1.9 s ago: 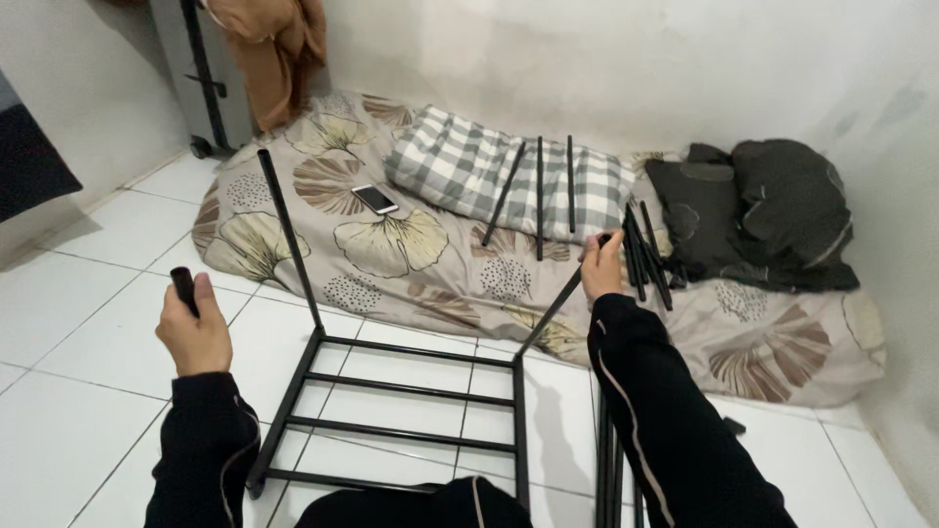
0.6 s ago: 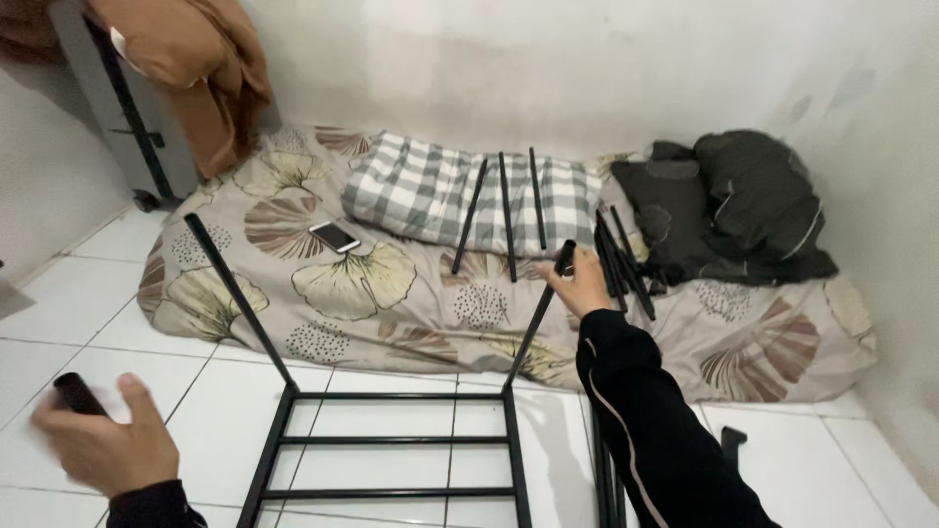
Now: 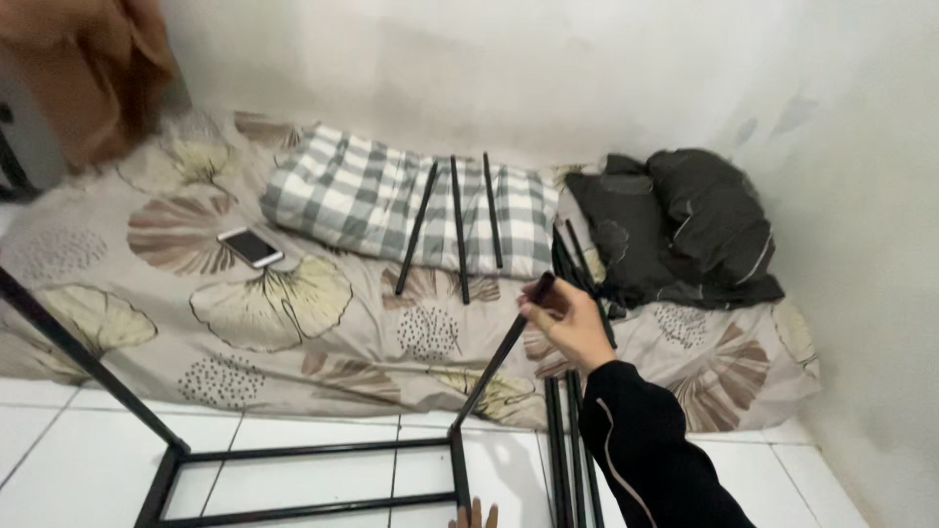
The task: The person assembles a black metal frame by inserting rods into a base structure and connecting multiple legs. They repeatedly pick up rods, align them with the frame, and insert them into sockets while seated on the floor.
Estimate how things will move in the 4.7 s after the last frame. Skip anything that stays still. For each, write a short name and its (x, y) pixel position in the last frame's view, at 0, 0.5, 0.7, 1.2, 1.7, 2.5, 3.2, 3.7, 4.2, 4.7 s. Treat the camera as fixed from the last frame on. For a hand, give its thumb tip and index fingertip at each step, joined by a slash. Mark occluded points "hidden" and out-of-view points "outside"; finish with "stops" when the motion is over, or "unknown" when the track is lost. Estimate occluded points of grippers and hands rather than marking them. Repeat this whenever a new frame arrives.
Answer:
black metal rack frame: (308, 506) (324, 480) (335, 490) (335, 490) (335, 490) (335, 490) (338, 502) (323, 513) stops
long black metal rod: (502, 352) (521, 309) (517, 322) (515, 313) (522, 305) (548, 359) (581, 465) (569, 442) (535, 445) (535, 445)
left hand: outside/(490, 490) (491, 474)/(468, 436) (503, 367)/(495, 335) (503, 351)/(492, 343) (510, 342)/(492, 325) (537, 342)/(535, 342) (505, 500)/(487, 460) (423, 494)/(421, 441) (201, 358)/(218, 282) outside
right hand: (521, 304)/(524, 289) (516, 317)/(525, 300) (514, 318)/(521, 298) (511, 302)/(525, 300) (511, 294)/(519, 279) (527, 380)/(520, 363) (574, 503)/(587, 501) (551, 520)/(557, 469) (320, 344)/(340, 271) outside

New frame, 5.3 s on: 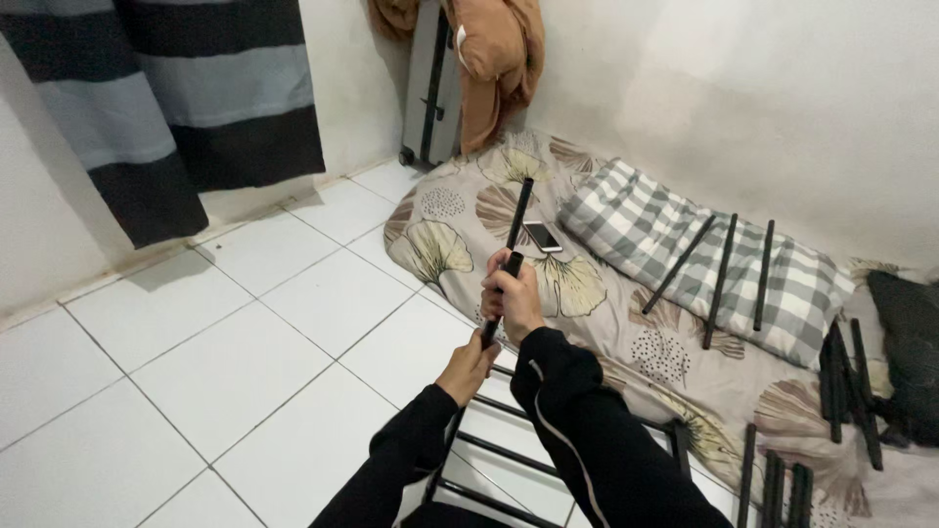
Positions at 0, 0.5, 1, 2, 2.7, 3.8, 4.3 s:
black metal rack frame: (521, 462) (521, 462) (544, 456) (507, 369) (493, 356) (505, 348) (505, 349)
long black metal rod: (478, 359) (473, 334) (544, 301) (745, 310) (748, 393) (762, 427) (777, 443)
long black metal rod: (514, 235) (514, 235) (538, 251) (786, 267) outside (884, 335) outside
left hand: (494, 349)/(488, 341) (480, 327)/(472, 313) (496, 431)/(489, 442) (592, 316)/(587, 287) (527, 322)/(526, 323) (539, 302)/(543, 305) (549, 331)/(543, 323)
right hand: (486, 280)/(494, 273) (468, 290)/(471, 272) (590, 190)/(581, 179) (751, 295)/(728, 303) (544, 351)/(550, 347) (563, 346)/(556, 344) (571, 371)/(560, 368)

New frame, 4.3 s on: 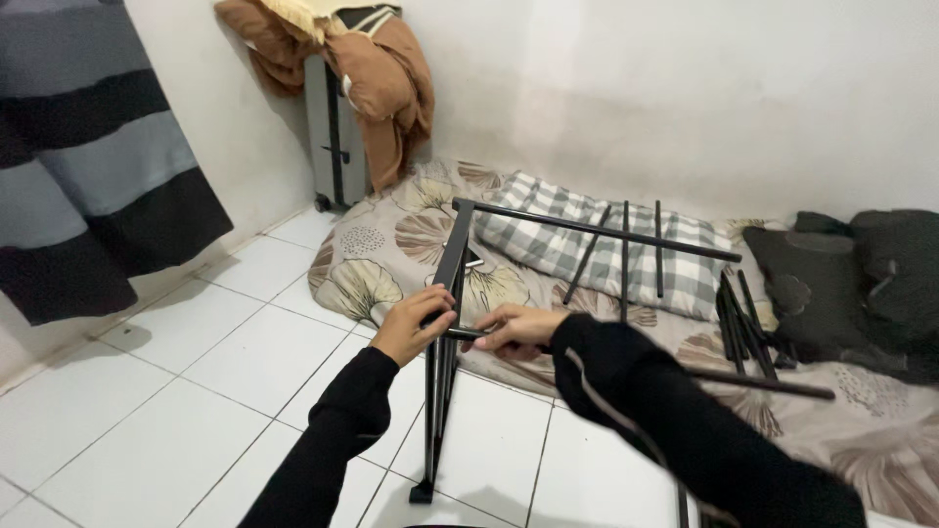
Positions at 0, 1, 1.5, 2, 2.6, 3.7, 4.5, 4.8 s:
black metal rack frame: (443, 359) (447, 343) (445, 332) (447, 319) (453, 329) (427, 377) (425, 364) (423, 370)
long black metal rod: (643, 364) (669, 406) (707, 396) (688, 441) (685, 367) stops
long black metal rod: (605, 232) (596, 227) (597, 222) (596, 222) (613, 218) (645, 318) (627, 316) (630, 317)
left hand: (449, 320)/(444, 315) (429, 305)/(431, 310) (405, 309)/(407, 317) (401, 314)/(401, 309) (432, 333)/(421, 283) (466, 268)/(461, 242) (456, 267)/(435, 248) (456, 270)/(436, 243)
right hand: (476, 351)/(470, 352) (596, 299)/(603, 270) (689, 410)/(693, 410) (665, 495)/(685, 494) (625, 396)/(641, 364) (485, 271)/(482, 252) (492, 278)/(496, 267) (500, 275)/(504, 267)

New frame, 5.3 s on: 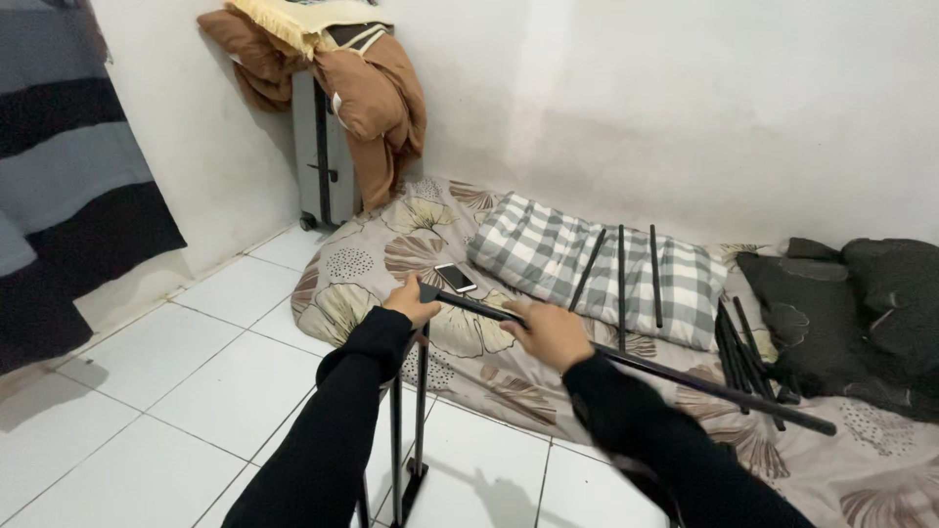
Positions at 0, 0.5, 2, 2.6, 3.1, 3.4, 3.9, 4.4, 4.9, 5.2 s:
black metal rack frame: (399, 425) (395, 430) (387, 442) (389, 412) (366, 341) (401, 363) (475, 411) (491, 478) (510, 490) (561, 477)
long black metal rod: (631, 361) (634, 370) (616, 396) (658, 479) (674, 474) (673, 467) (666, 485) stops
left hand: (436, 305)/(417, 280) (436, 305)/(418, 285) (436, 309)/(432, 296) (421, 304)/(421, 293) (382, 326)/(385, 308) (395, 328)/(393, 302) (529, 348)/(534, 297) (610, 382)/(580, 365) (610, 354)/(572, 337) (581, 320)/(542, 308)
right hand: (509, 324)/(510, 309) (518, 339)/(517, 317) (520, 351)/(517, 342) (644, 424)/(645, 404) (666, 467)/(664, 435) (674, 491)/(658, 456) (568, 387)/(589, 332) (627, 386)/(616, 376) (628, 349)/(614, 356) (551, 347)/(554, 341)

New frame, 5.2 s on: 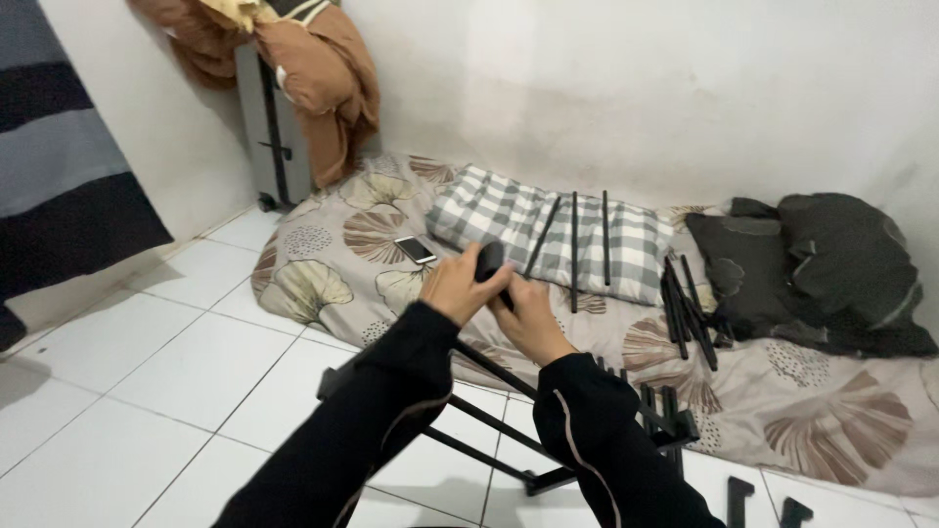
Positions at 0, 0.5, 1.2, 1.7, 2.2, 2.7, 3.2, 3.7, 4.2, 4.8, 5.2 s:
black metal rack frame: (499, 403) (509, 475) (470, 488) (531, 481) (526, 486) (536, 471) (525, 435) (521, 421) (526, 416) (532, 430) (512, 422)
left hand: (512, 268)/(482, 261) (390, 348)/(392, 358) (372, 394)/(380, 407) (390, 365)/(386, 364) (393, 366)/(389, 366) (404, 365)/(400, 363) (398, 348)/(393, 348) (394, 334)/(391, 346) (394, 334)/(393, 342) (393, 345)/(387, 355) (383, 338)/(374, 353)
right hand: (489, 294)/(492, 289) (397, 389)/(408, 381) (389, 426)/(406, 436) (387, 402)/(395, 390) (386, 398)/(394, 400) (391, 394)/(398, 390) (389, 384)/(398, 371) (396, 370)/(416, 367) (395, 368)/(417, 364) (389, 374)/(397, 367) (384, 374)/(390, 362)

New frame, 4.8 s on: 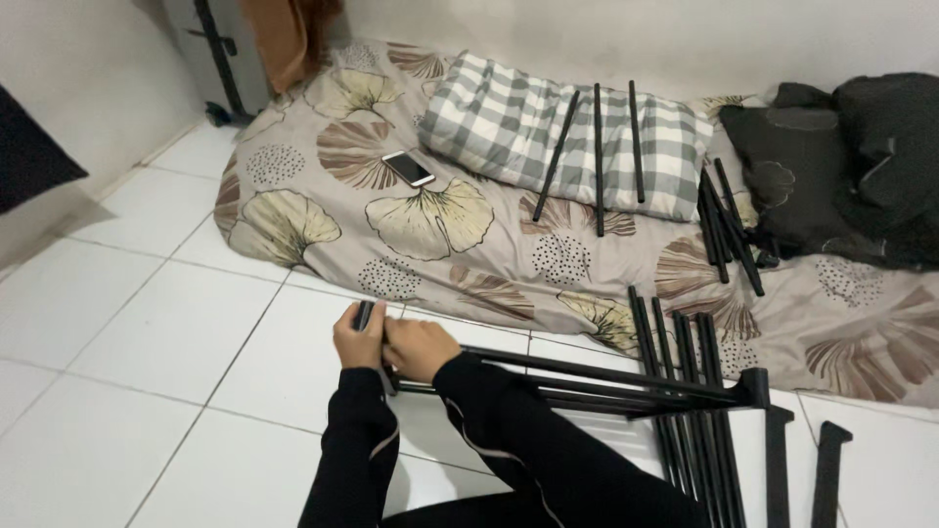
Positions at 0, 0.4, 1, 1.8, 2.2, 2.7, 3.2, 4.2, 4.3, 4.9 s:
black metal rack frame: (558, 393) (534, 387) (533, 385) (533, 380) (541, 386) (527, 418) (507, 414) (458, 442) (459, 440) (488, 446)
left hand: (376, 301)/(370, 312) (363, 297)/(355, 315) (358, 297)/(340, 309) (352, 302)/(347, 324) (352, 306)/(348, 329) (342, 302)/(346, 326) (333, 293)/(337, 313) (327, 309)/(336, 326) stops
right hand: (379, 345)/(387, 333) (372, 345)/(377, 329) (367, 347)/(376, 331) (364, 353)/(368, 334) (363, 358)/(366, 332) (362, 352)/(374, 354) (392, 364)/(415, 356) (325, 350)/(339, 370) (319, 351)/(334, 371) (331, 362)/(345, 347)

